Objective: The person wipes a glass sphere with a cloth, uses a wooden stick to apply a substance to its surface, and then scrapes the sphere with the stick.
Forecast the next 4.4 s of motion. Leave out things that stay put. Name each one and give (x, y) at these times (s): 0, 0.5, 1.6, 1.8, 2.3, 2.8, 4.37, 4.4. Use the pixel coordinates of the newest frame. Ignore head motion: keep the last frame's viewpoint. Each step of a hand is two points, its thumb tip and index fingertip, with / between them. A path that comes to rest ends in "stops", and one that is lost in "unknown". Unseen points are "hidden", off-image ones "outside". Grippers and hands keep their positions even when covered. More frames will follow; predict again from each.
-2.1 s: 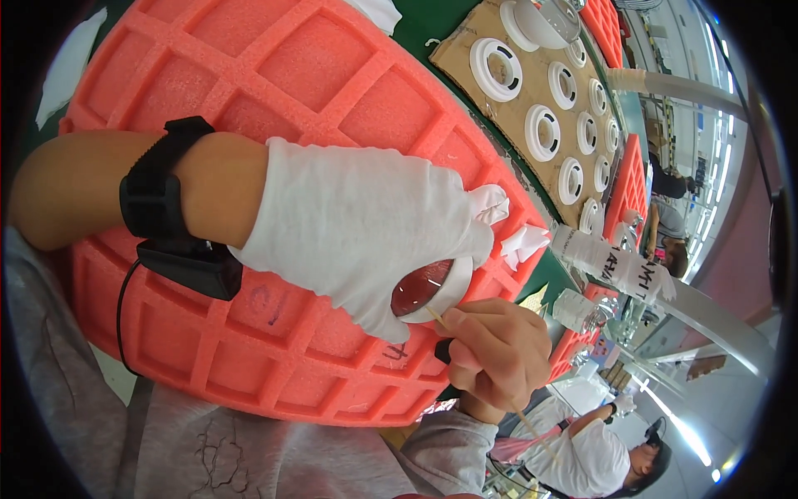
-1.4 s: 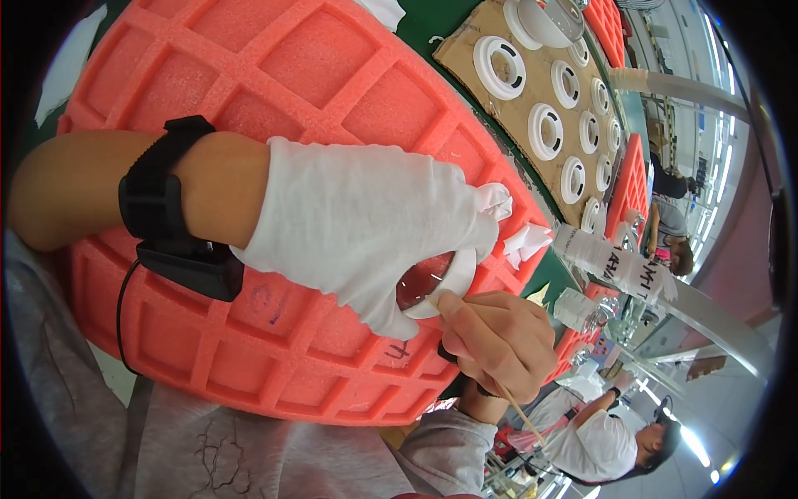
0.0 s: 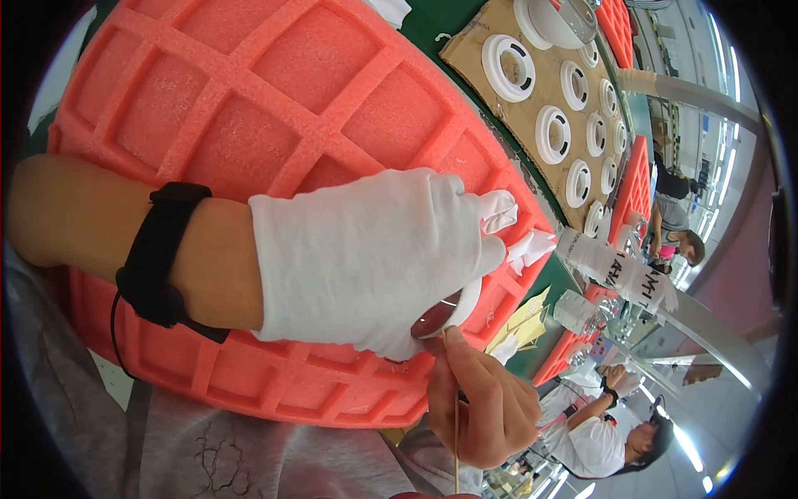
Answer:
glass sphere with white half shell: (451, 306) (457, 302) (454, 279) (457, 279) (452, 279) (449, 277) (437, 288) (437, 288)
thin wooden stick: (456, 414) (457, 396) (475, 363) (483, 365) (487, 356) (492, 342) (439, 310) (440, 311)
left hand: (408, 317)/(437, 271) (421, 308)/(446, 262) (426, 318)/(433, 283) (426, 313)/(423, 283) (434, 315)/(416, 280) (431, 312)/(414, 277) (402, 323)/(423, 293) (401, 324)/(423, 293)
right hand: (449, 347)/(460, 329) (449, 329)/(460, 322) (444, 292)/(465, 304) (448, 294)/(476, 307) (440, 297)/(474, 312) (435, 295)/(467, 300) (453, 330)/(469, 310) (451, 331)/(469, 309)

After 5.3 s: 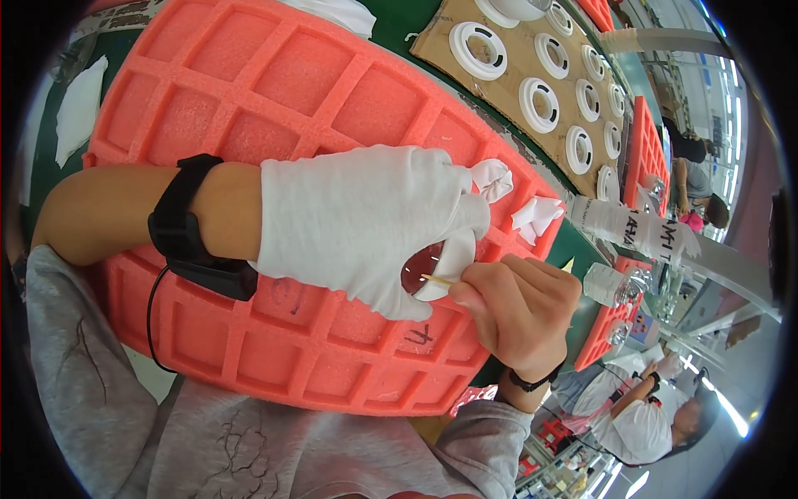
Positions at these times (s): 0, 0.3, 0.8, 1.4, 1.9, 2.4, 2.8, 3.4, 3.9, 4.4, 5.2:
glass sphere with white half shell: (440, 263) (443, 262) (445, 264) (443, 262) (440, 268) (433, 259) (422, 268) (416, 275) (420, 270) (423, 262) (437, 273)
thin wooden stick: (444, 281) (449, 283) (456, 282) (480, 277) (527, 269) (585, 257) (637, 245) (633, 235) (635, 242) (637, 249) (629, 352)
left hand: (407, 296)/(435, 256) (407, 294)/(430, 256) (415, 294)/(417, 266) (414, 294)/(445, 252) (406, 292)/(463, 239) (412, 289)/(452, 242) (402, 301)/(442, 253) (405, 303)/(458, 244) (409, 291)/(455, 236) (412, 295)/(452, 241) (410, 280)/(428, 249)
right hand: (442, 288)/(471, 280) (441, 293)/(468, 282) (455, 291)/(469, 282) (468, 274)/(473, 276) (678, 335)/(677, 302) (680, 219)/(644, 240) (662, 250)/(572, 287) (650, 235)/(562, 285) (655, 256)/(553, 298) (661, 258)/(555, 289) (650, 380)/(533, 336)

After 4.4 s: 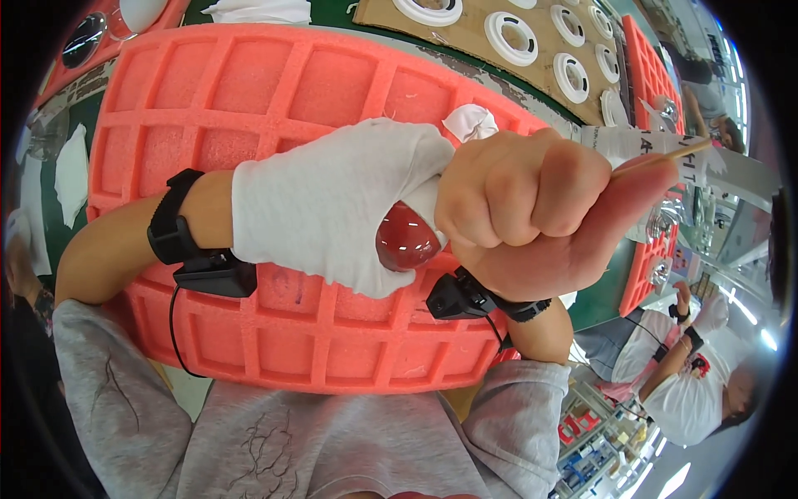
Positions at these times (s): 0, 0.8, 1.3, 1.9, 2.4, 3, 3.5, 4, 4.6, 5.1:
glass sphere with white half shell: (411, 227) (428, 235) (423, 230) (419, 234) (418, 231) (417, 228) (405, 236) (408, 227) (424, 225) (433, 231)
thin wooden stick: (642, 163) (650, 300) (646, 298) (641, 296) (678, 152) (684, 139) (661, 125) (660, 124) (658, 123) (674, 190)
left hand: (407, 263)/(439, 198) (402, 248)/(412, 212) (407, 246)/(420, 211) (403, 256)/(427, 199) unknown
right hand: (676, 171)/(553, 230) (682, 337)/(532, 289) (666, 172)/(541, 240) (681, 315)/(527, 273) (668, 175)/(544, 233) (667, 145)/(548, 216) (660, 141)/(527, 214) (651, 123)/(542, 189) (667, 151)/(554, 215) (688, 199)/(567, 240)

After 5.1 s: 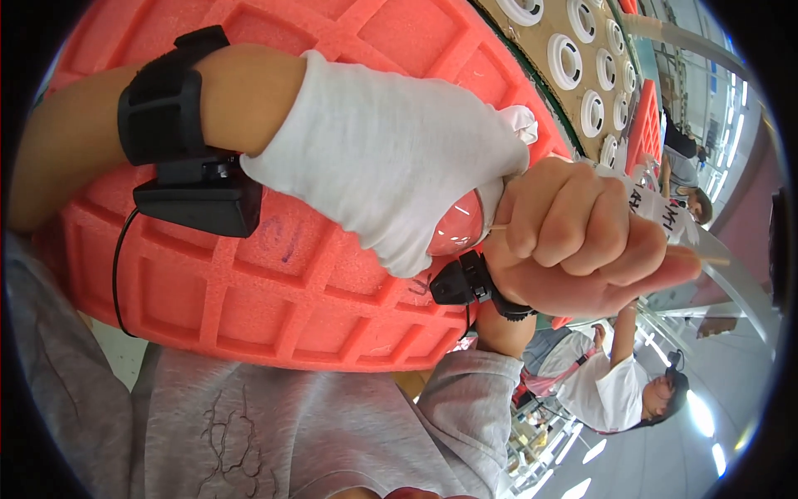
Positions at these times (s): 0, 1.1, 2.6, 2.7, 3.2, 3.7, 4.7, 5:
thin wooden stick: (692, 258) (548, 294) (498, 304) (514, 293) (483, 309) (457, 308) (495, 336) (711, 321)
left hand: (423, 234)/(445, 200) (422, 223)/(429, 190) (423, 227)/(442, 205) (426, 224)/(441, 201) (421, 226)/(437, 198) (417, 232)/(430, 210) (415, 228)/(462, 198) (419, 259)/(437, 220)
right hand: (696, 266)/(605, 264) (492, 230)/(503, 224) (462, 232)/(499, 221) (464, 233)/(504, 222) (476, 225)/(502, 219) (472, 231)/(495, 223) (457, 267)/(489, 257) (699, 333)/(624, 326)

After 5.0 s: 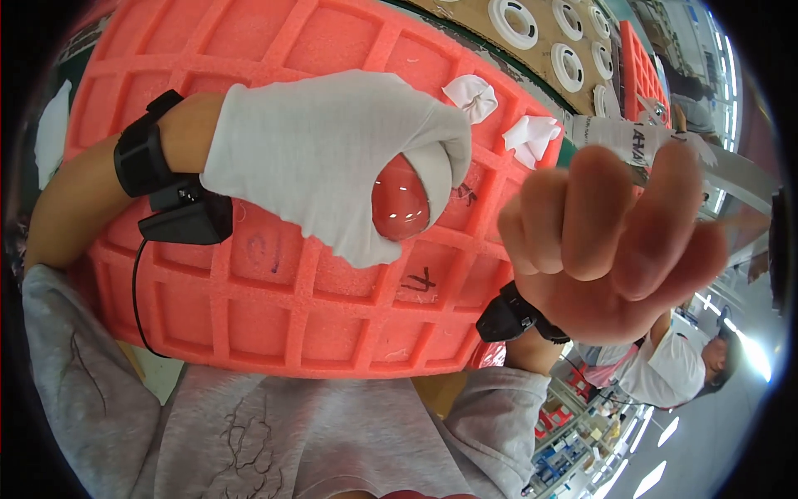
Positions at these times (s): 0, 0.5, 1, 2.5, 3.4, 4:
glass sphere with white half shell: (414, 190) (401, 195) (392, 197) (389, 193) (394, 169) (410, 171)
thin wooden stick: (738, 222) (648, 106) (638, 110) (621, 111) (610, 37) (465, 198)
left hand: (378, 251)/(390, 209) (369, 244)/(383, 196) (366, 262)/(379, 199) (374, 228)/(355, 190) (373, 232)/(378, 195) (379, 243)/(415, 181)
right hand: (727, 249)/(608, 269) (679, 103)/(563, 184) (673, 96)/(553, 182) (625, 70)/(517, 165) (607, 47)/(534, 135) (436, 195)/(428, 181)

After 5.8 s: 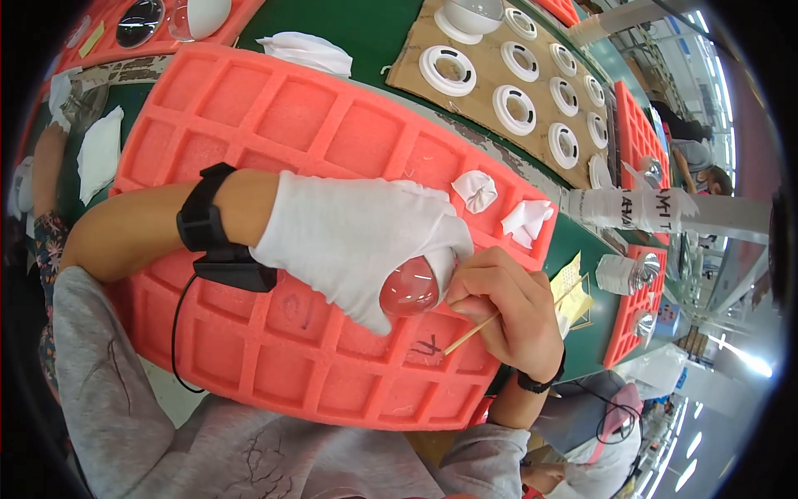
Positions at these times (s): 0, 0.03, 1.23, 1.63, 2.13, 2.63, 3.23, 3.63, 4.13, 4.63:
glass sphere with white half shell: (419, 279) (420, 279) (424, 275) (427, 276) (448, 275) (441, 262) (418, 271) (429, 276) (423, 279) (419, 278)
thin wooden stick: (484, 324) (485, 326) (473, 285) (471, 288) (514, 260) (526, 241) (508, 281) (495, 309) (500, 315) (503, 309)
left hand: (400, 305)/(413, 284) (399, 305)/(414, 284) (401, 293)/(437, 260) (402, 293)/(432, 262) (437, 288)/(458, 251) (410, 288)/(435, 230) (400, 294)/(416, 263) (409, 303)/(442, 265) stops
right hand: (451, 299)/(459, 287) (451, 299)/(460, 287) (433, 296)/(449, 305) (439, 304)/(447, 303) (463, 294)/(468, 288) (450, 267)/(466, 277) (429, 289)/(452, 305) (440, 307)/(452, 309) (445, 315)/(456, 317) (451, 317)/(462, 320)

